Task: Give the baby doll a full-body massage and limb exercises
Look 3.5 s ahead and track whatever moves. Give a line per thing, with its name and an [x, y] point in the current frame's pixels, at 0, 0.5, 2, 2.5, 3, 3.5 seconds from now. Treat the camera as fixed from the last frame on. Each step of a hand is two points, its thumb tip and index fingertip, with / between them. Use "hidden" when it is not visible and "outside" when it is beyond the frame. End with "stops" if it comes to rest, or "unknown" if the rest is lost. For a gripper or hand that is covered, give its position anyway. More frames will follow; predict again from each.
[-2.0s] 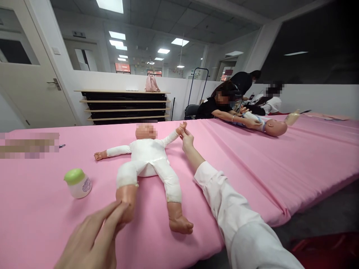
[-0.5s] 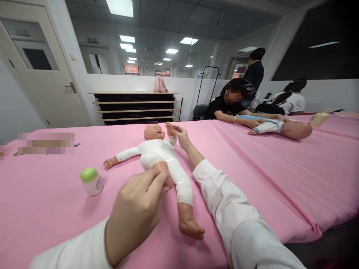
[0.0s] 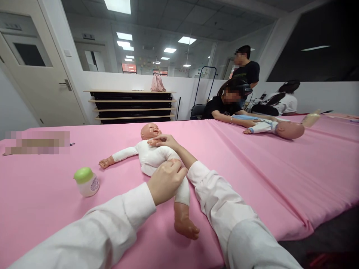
left hand: [177, 174]/[181, 176] [149, 243]/[155, 234] [153, 240]/[165, 224] [175, 184]/[185, 181] [179, 212]/[185, 206] [168, 237]/[169, 241]
right hand: [156, 143]/[154, 138] [192, 137]/[187, 135] unknown

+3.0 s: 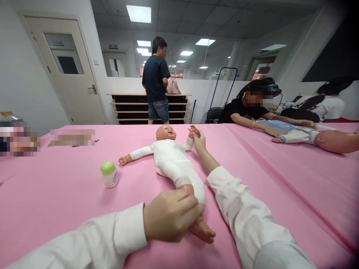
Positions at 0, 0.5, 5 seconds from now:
left hand: [196, 215]/[203, 210] [184, 237]/[185, 242] unknown
right hand: [192, 133]/[192, 129] [208, 141]/[207, 142] [201, 136]/[200, 133]

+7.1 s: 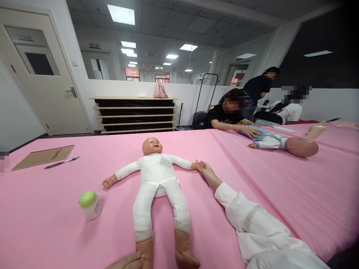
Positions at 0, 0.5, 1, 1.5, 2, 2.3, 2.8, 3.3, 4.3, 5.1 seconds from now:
baby doll in white bodysuit: [158, 176] [157, 174] [158, 174] [155, 170] stops
right hand: [197, 166]/[199, 162] [168, 178]/[169, 170] unknown

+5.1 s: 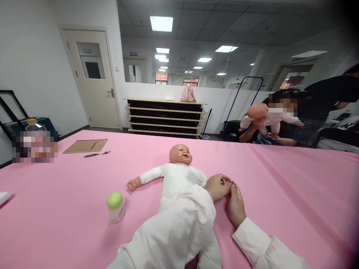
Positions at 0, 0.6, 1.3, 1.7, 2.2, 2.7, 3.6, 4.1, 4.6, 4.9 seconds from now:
left hand: [230, 183]/[231, 181] [231, 181]/[232, 181] [229, 179]/[228, 181] [232, 189]/[232, 184] [228, 180]/[228, 181] [231, 184]/[229, 180] [219, 167]/[220, 167] [231, 188]/[232, 180] [230, 178]/[231, 177] [229, 182]/[232, 180]

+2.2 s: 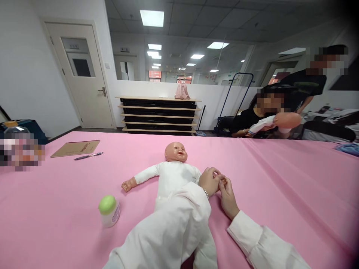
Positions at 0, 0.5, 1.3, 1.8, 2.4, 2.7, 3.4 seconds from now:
baby doll in white bodysuit: [175, 179] [176, 179] [175, 178] [175, 178] [176, 179] [175, 179] [177, 187]
left hand: [221, 175]/[221, 175] [224, 178]/[223, 174] [212, 162]/[214, 163] [225, 182]/[225, 174] [223, 172]/[224, 171] [223, 177]/[225, 174] [146, 179]/[145, 168]
right hand: [220, 180]/[217, 177] [224, 177]/[220, 178] [221, 180]/[218, 175] [228, 179]/[220, 176] [225, 178]/[219, 176] [224, 179]/[218, 176] [229, 178]/[230, 175]

